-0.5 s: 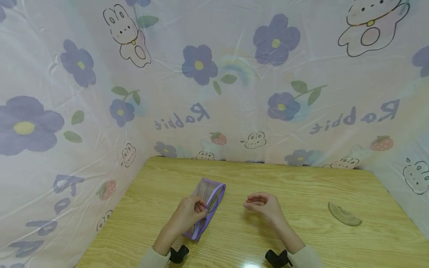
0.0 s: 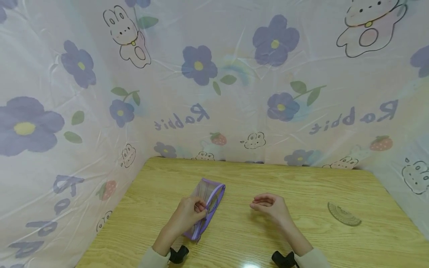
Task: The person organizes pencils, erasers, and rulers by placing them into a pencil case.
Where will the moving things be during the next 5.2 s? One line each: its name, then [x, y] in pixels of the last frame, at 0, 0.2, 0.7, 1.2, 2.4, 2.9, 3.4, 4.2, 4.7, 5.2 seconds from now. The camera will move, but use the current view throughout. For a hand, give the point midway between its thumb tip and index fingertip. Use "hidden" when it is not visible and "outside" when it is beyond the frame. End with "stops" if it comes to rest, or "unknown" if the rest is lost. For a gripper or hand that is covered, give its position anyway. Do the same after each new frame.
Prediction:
right hand: [256, 203] [257, 203] [263, 205] [270, 205] [291, 206] [301, 207] [312, 208] [326, 212] [333, 213] [342, 215]

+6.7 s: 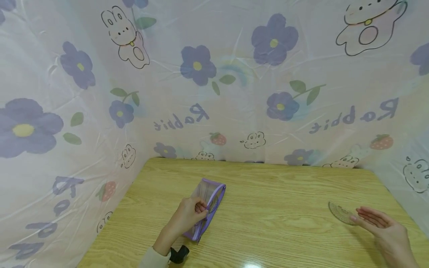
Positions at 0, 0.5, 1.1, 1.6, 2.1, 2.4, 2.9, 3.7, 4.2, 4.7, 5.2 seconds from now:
right hand: [362, 213] [363, 214] [357, 214] [356, 216] [355, 217] stops

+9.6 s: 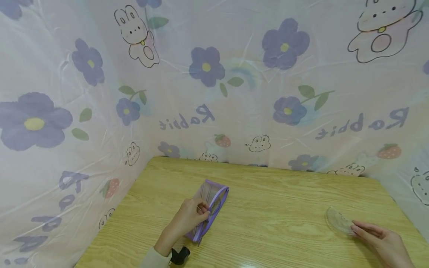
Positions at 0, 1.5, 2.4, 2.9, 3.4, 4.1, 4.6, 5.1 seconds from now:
clear plastic protractor: [340, 222] [329, 218] [323, 217] [319, 216] [315, 216] [309, 215] [298, 213] [290, 210]
right hand: [354, 225] [342, 223] [336, 220] [332, 219] [329, 219] [322, 218] [312, 216] [304, 212]

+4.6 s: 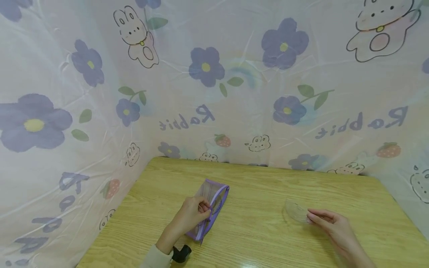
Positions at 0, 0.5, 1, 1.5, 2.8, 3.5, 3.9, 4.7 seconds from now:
clear plastic protractor: [298, 212] [290, 209] [285, 208] [279, 206] [262, 203] [248, 205] [245, 205] [238, 205]
right hand: [312, 215] [305, 211] [298, 210] [292, 208] [273, 205] [259, 206] [256, 206] [250, 204]

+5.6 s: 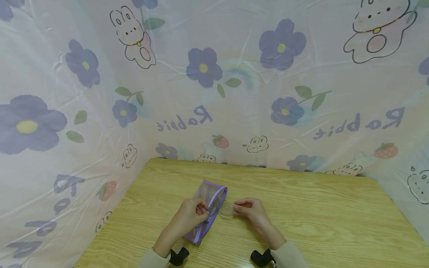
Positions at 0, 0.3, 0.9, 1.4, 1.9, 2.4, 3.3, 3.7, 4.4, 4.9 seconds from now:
clear plastic protractor: [227, 208] [224, 208] [220, 206] [217, 207] [215, 207] [212, 208] [210, 209] hidden hidden hidden
right hand: [237, 207] [235, 207] [230, 205] [227, 209] [225, 211] [221, 214] [218, 215] [216, 214] [214, 217] [214, 218]

